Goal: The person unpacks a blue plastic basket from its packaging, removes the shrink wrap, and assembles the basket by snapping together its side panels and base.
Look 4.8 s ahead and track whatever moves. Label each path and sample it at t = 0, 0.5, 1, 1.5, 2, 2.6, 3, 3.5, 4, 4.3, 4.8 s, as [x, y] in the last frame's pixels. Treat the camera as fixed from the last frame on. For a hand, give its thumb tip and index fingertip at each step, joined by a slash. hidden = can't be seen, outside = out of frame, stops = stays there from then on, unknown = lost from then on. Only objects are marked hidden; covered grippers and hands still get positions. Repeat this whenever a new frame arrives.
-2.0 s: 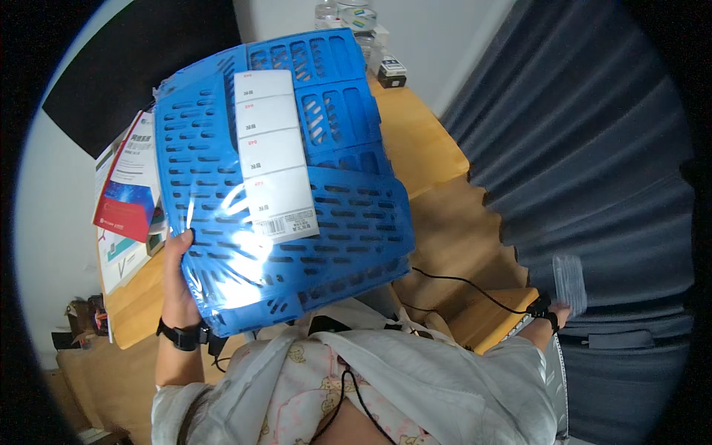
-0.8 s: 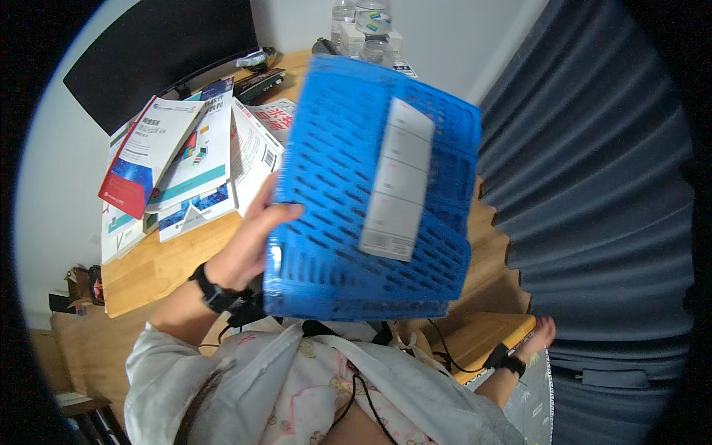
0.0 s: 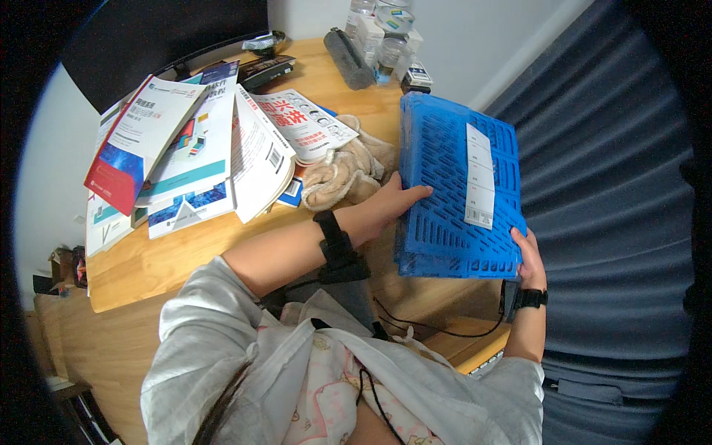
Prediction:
shrink-wrapped folded blue plastic basket: [461, 187] [455, 181] [436, 171] [423, 161] [405, 145] stops
white textbook with dark blue picture band: [190, 209] [190, 209] [190, 209] [190, 209] [190, 209] [190, 209] [190, 209] [190, 209] [204, 205] [209, 205] [214, 198]
white paperback with barcode: [261, 154] [261, 154] [261, 154] [261, 154] [261, 154] [261, 154] [261, 154] [255, 152] [249, 147] [248, 141] [248, 140]
white book with large red Chinese title: [305, 125] [305, 125] [305, 125] [305, 125] [305, 125] [305, 125] [305, 125] [289, 123] [277, 129] stops
left hand: [429, 187]/[423, 176] [422, 190]/[424, 184] [409, 187]/[411, 178] [399, 175]/[401, 170] [334, 212]/[352, 190] [181, 213]/[201, 202] [159, 198]/[163, 175] [179, 208]/[186, 168] [165, 199]/[179, 170] [163, 200]/[176, 172] [166, 202]/[174, 164]
right hand: [513, 227]/[506, 218] [510, 209]/[500, 201] [490, 191]/[482, 184] [479, 177]/[471, 171] [492, 167]/[493, 143] [391, 205]/[392, 156] [309, 200]/[311, 138] [297, 178]/[276, 161] [279, 190]/[261, 167] [270, 188]/[254, 169] [281, 186]/[275, 140]

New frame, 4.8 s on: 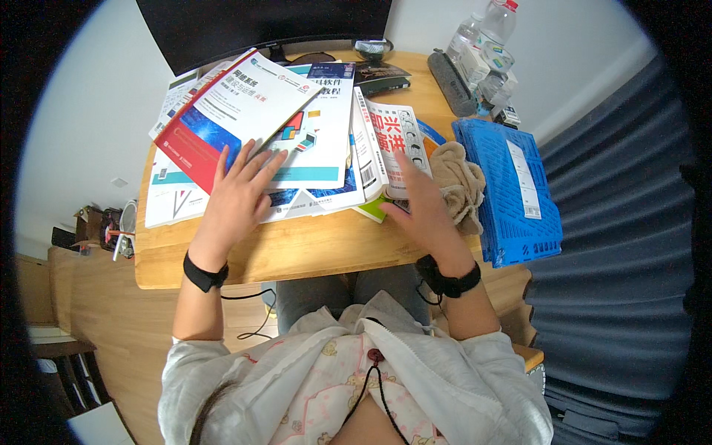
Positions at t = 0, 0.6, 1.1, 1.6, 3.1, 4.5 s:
beige towel: [458, 185] [458, 185] [458, 185] [455, 175] [313, 126] [302, 129]
white textbook with teal stripe: [299, 133] [340, 73] stops
white textbook with dark blue picture band: [317, 197] [277, 201] [296, 203] stops
white paperback with barcode: [367, 149] [365, 124] [363, 122] [371, 131] stops
left hand: [263, 189]/[283, 153] [368, 200]/[392, 169] [356, 208]/[381, 178] [359, 199]/[382, 177] [342, 187]/[327, 157] [514, 179]/[488, 147]
right hand: [391, 201]/[397, 158] [408, 181]/[428, 153] [396, 187]/[407, 156] [434, 195]/[441, 161] [347, 179]/[340, 141] [550, 189]/[558, 179]

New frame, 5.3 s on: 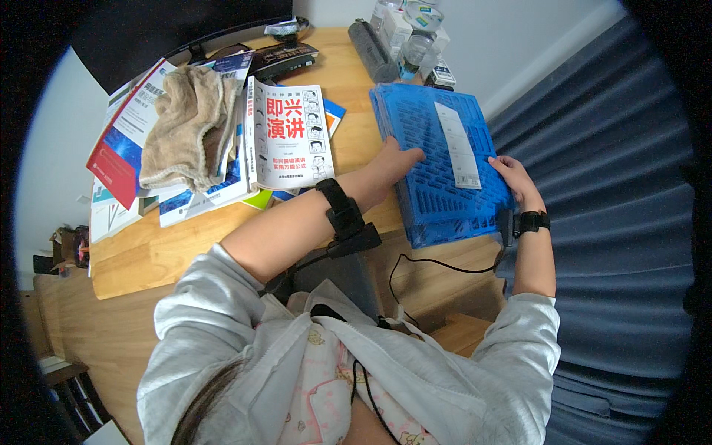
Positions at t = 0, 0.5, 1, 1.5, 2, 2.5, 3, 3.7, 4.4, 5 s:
shrink-wrapped folded blue plastic basket: [443, 162] [453, 149] [430, 139] [392, 146] [368, 144] [369, 146] [355, 158] [352, 159] [345, 165] [340, 168]
left hand: [421, 154]/[407, 144] [421, 146]/[419, 133] [373, 143]/[378, 117] [309, 140]/[314, 115] [304, 150]/[294, 109] [313, 146]/[310, 113] [325, 156]/[318, 122] [325, 156]/[318, 124] [320, 158]/[308, 120] [317, 171]/[303, 126]
right hand: [489, 158]/[487, 163] [500, 153]/[508, 151] [486, 148]/[498, 131] [454, 144]/[459, 129] [426, 138]/[430, 124] [425, 139]/[432, 133] [349, 76]/[338, 53] [308, 65]/[287, 66] [293, 65]/[291, 58] [279, 65]/[270, 67]

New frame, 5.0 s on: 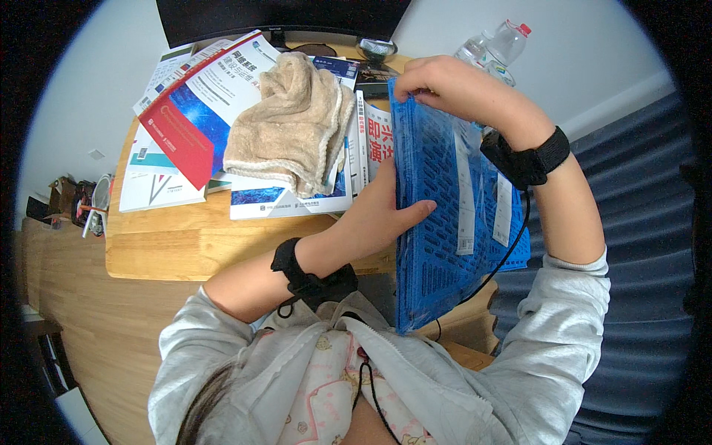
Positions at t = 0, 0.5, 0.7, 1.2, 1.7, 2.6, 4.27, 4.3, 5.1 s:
right hand: [415, 95]/[405, 93] [407, 100]/[404, 100] [408, 99]/[404, 99] [411, 96]/[402, 99] [411, 109]/[409, 103] [417, 99]/[405, 99] [417, 84]/[423, 98] stops

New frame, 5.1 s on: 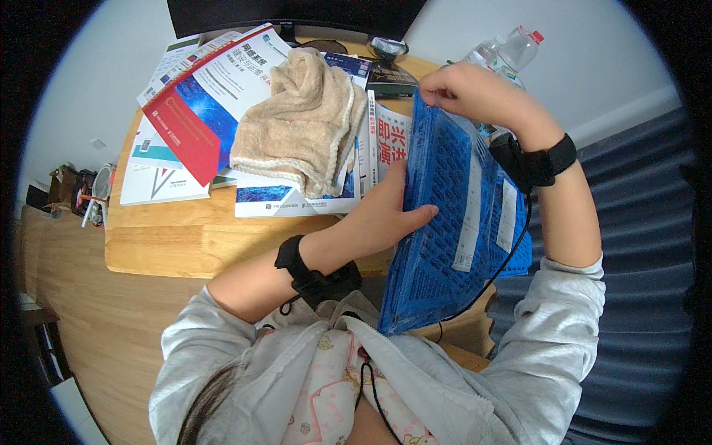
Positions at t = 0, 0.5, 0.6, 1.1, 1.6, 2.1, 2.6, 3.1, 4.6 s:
shrink-wrapped folded blue plastic basket: [445, 219] [445, 222] [445, 222] [441, 222] [442, 222] [444, 224] [423, 221] [422, 223] [413, 227]
left hand: [432, 211]/[419, 167] [430, 213]/[417, 169] [429, 213]/[415, 168] [425, 203]/[417, 163] [426, 207]/[415, 164] [439, 188]/[428, 161] [426, 104]/[444, 133] [425, 114]/[437, 142] [426, 125]/[425, 135]
right hand: [437, 97]/[437, 99] [441, 115]/[446, 117] [440, 114]/[448, 117] [446, 114]/[451, 117] [447, 120]/[450, 119] [453, 112]/[463, 121] [441, 117]/[450, 117] [438, 121]/[442, 117] [435, 136]/[441, 132]

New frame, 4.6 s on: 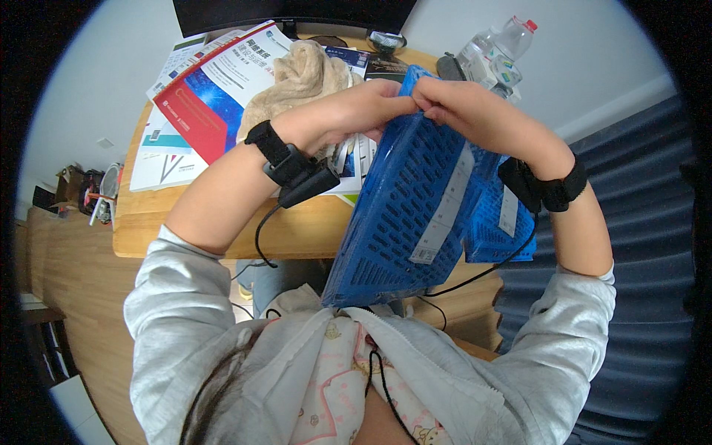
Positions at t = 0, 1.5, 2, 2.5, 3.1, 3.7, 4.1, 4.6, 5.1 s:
shrink-wrapped folded blue plastic basket: [412, 200] [437, 124] [496, 121] [522, 151] [513, 160] [526, 142] [523, 140] [523, 137] [525, 147]
left hand: [421, 104]/[421, 115] [480, 16]/[460, 26] [548, 80]/[507, 39] [536, 131]/[532, 102] [539, 153]/[521, 107] [556, 171]/[556, 108] [557, 169]/[550, 106] [561, 173]/[558, 107] [551, 172]/[556, 104]
right hand: [428, 111]/[433, 108] [486, 34]/[504, 41] [534, 94]/[546, 88] [535, 148]/[543, 143] [524, 160]/[530, 156] [525, 160]/[539, 154] [529, 159]/[540, 149] [516, 155]/[524, 157] [518, 162]/[523, 167]

